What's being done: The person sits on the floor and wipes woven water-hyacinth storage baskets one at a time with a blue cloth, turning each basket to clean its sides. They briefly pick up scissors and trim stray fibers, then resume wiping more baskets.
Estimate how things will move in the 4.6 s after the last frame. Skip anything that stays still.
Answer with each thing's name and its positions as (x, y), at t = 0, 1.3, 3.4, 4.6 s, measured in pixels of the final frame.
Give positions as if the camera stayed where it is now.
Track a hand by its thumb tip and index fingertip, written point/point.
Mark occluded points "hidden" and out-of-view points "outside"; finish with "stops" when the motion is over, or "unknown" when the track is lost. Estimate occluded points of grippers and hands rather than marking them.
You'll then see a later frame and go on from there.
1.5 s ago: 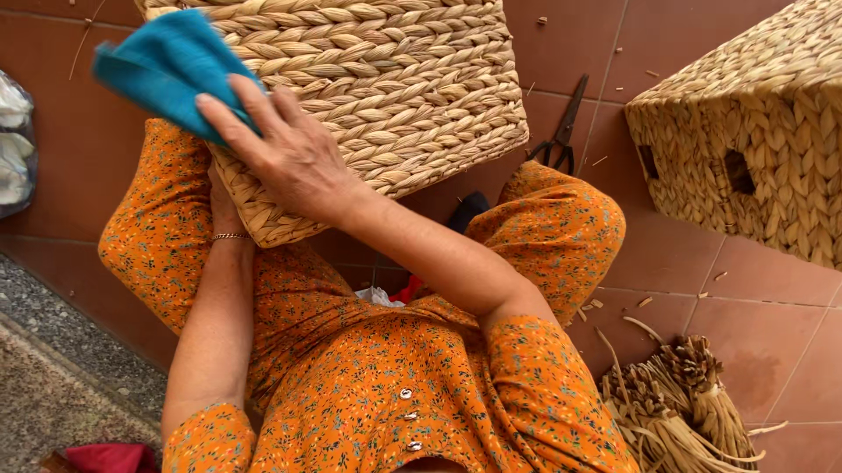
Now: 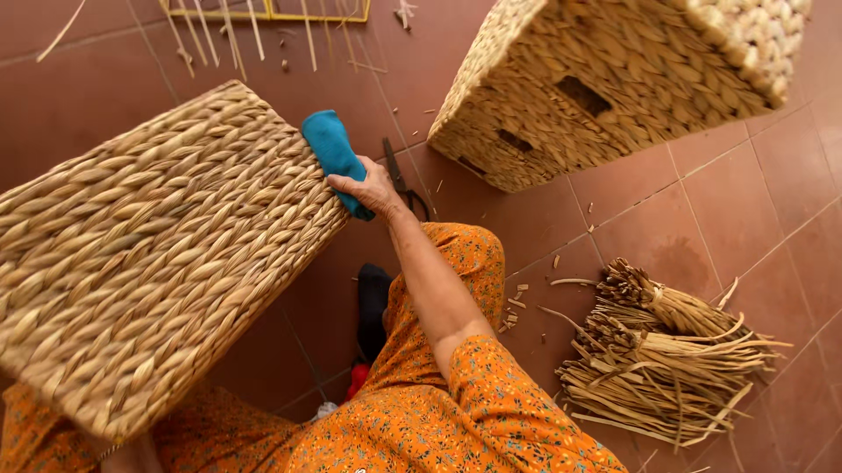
blue cloth: (335, 155) outside outside (695, 109)
woven basket with handle slot: (158, 256) outside (637, 39) outside
left hand: (66, 325)/(100, 295) (600, 69)/(608, 41) outside (413, 85)/(397, 68)
right hand: (321, 171)/(335, 148) outside (793, 103)/outside (640, 120)/(730, 89)

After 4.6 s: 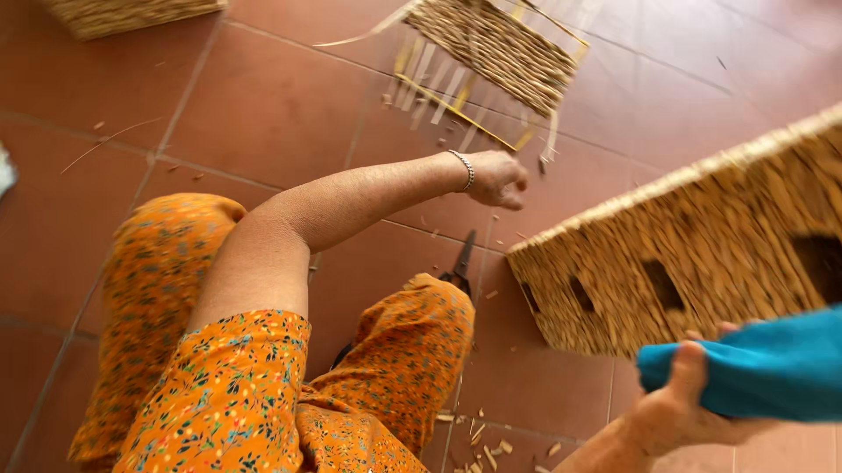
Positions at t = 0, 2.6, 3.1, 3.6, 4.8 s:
blue cloth: (750, 368) (259, 9) (303, 66) hidden hidden
woven rectangular basket: hidden outside outside (346, 82) (370, 97)
woven rectangular basket: hidden (181, 2) (230, 56) (251, 160) (283, 195)
woven rectangular basket: (132, 13) (132, 13) hidden hidden (279, 219)
right hand: (690, 341)/(796, 374) (246, 15)/(252, 15) (308, 42)/(301, 50) (402, 141)/(386, 135) (462, 159)/(455, 149)

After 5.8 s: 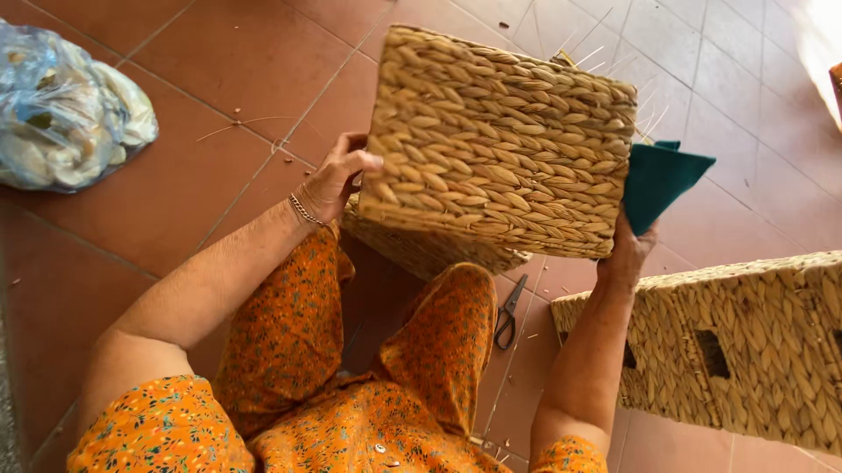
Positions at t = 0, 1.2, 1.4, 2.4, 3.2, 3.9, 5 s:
blue cloth: (658, 181) (389, 220) (555, 182) (332, 221) (391, 241) (531, 289) (384, 293)
woven rectangular basket: (500, 145) (460, 197) (451, 189) (439, 206) (432, 226) (342, 233) (435, 253)
left hand: (379, 164)/(376, 144) (351, 182)/(383, 194) (365, 193)/(385, 193) (339, 218)/(359, 220) (365, 222)/(386, 227) (243, 164)/(275, 162) (363, 284)/(370, 279)
right hand: (617, 207)/(631, 194) (424, 248)/(416, 215) (540, 208)/(576, 185) (380, 252)/(366, 216) (440, 272)/(431, 240) (524, 311)/(513, 306) (407, 322)/(411, 300)

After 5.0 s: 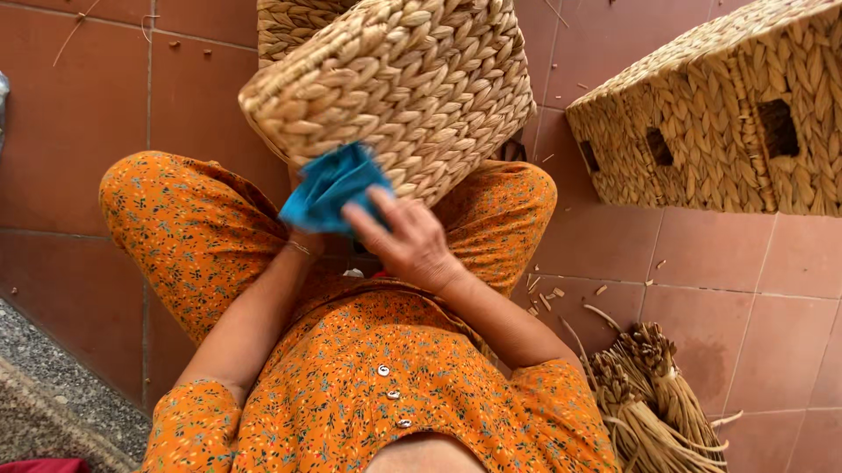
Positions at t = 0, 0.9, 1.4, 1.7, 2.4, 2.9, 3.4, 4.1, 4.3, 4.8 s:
blue cloth: (335, 188) (373, 78) (277, 218) (459, 12) outside (216, 147) (394, 57) (439, 55) (260, 197) outside
woven rectangular basket: (395, 99) (368, 114) (357, 100) (350, 113) (348, 111) (360, 102) (353, 105) (358, 111) (359, 103) (354, 110)
left hand: (325, 170)/(335, 158) (281, 162)/(321, 149) (267, 157)/(306, 142) (263, 149)/(297, 127) (242, 147)/(286, 124) (259, 144)/(275, 123) (235, 140)/(281, 122) stops
right hand: (380, 210)/(370, 186) (414, 113)/(398, 89) (328, 224)/(293, 207) (459, 48)/outside (449, 33)/outside (282, 173)/(233, 143) (408, 115)/(399, 64) (451, 112)/(443, 68) (323, 210)/(288, 184) (436, 41)/outside

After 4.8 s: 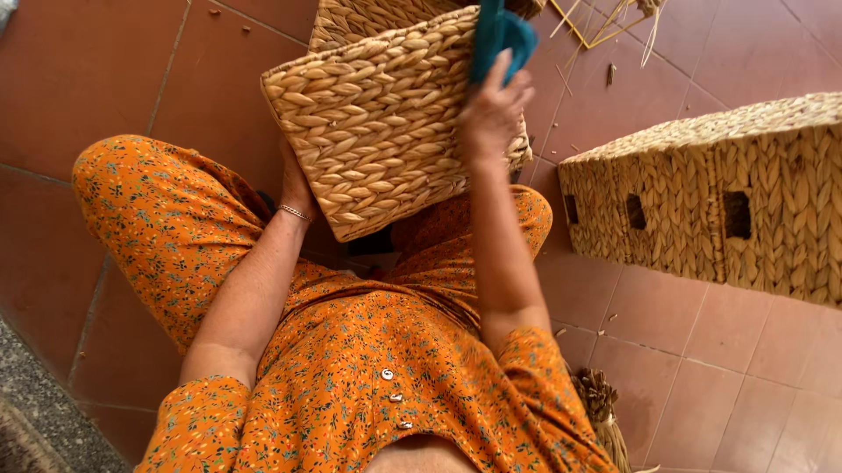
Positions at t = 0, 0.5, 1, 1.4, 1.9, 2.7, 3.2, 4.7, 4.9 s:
blue cloth: (501, 42) (462, 61) (320, 202) (529, 107) (571, 97) (561, 66) (468, 96) (533, 95) (559, 81)
woven rectangular basket: (392, 125) (391, 128) (396, 121) (391, 133) (405, 111) (424, 118) (420, 144) (434, 142) (420, 144)
left hand: (280, 124)/(319, 117) (279, 124)/(318, 116) (273, 129)/(311, 121) (260, 121)/(307, 107) (255, 106)/(298, 92) (334, 164)/(311, 93) (288, 140)/(305, 118) (339, 157)/(329, 129) (337, 146)/(332, 119)
right hand: (483, 86)/(501, 40) (476, 104)/(479, 65) (363, 232)/(340, 205) (522, 128)/(552, 94) (568, 109)/(567, 88) (539, 108)/(581, 77) (496, 144)/(496, 115) (513, 146)/(537, 113) (516, 128)/(557, 93)

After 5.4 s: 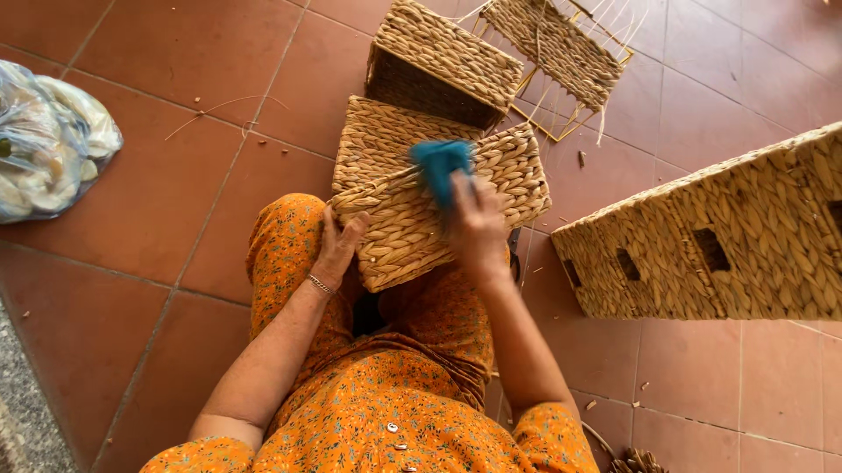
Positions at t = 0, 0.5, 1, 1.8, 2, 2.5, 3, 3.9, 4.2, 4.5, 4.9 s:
blue cloth: (442, 168) (335, 235) (531, 146) (533, 143) (418, 182) (524, 144) (343, 239) (438, 169) (514, 145) (340, 238) (547, 157)
woven rectangular basket: (434, 208) (435, 201) (417, 211) (418, 211) (427, 209) (416, 213) (437, 201) (433, 210) (421, 205) (439, 195) (423, 205)
left hand: (361, 210)/(340, 196) (334, 219)/(329, 208) (342, 230)/(325, 207) (352, 229)/(337, 204) (340, 221)/(329, 205) (334, 226)/(325, 210) (334, 224)/(323, 215) (338, 219)/(324, 213) (336, 216)/(319, 208) (334, 215)/(334, 207) (332, 210)/(335, 203)
right hand: (457, 207)/(462, 176) (377, 272)/(367, 239) (514, 183)/(535, 153) (516, 178)/(540, 148) (428, 232)/(432, 199) (511, 185)/(527, 154) (380, 276)/(374, 245) (473, 213)/(464, 179) (510, 185)/(518, 152) (389, 270)/(376, 238) (541, 170)/(547, 155)

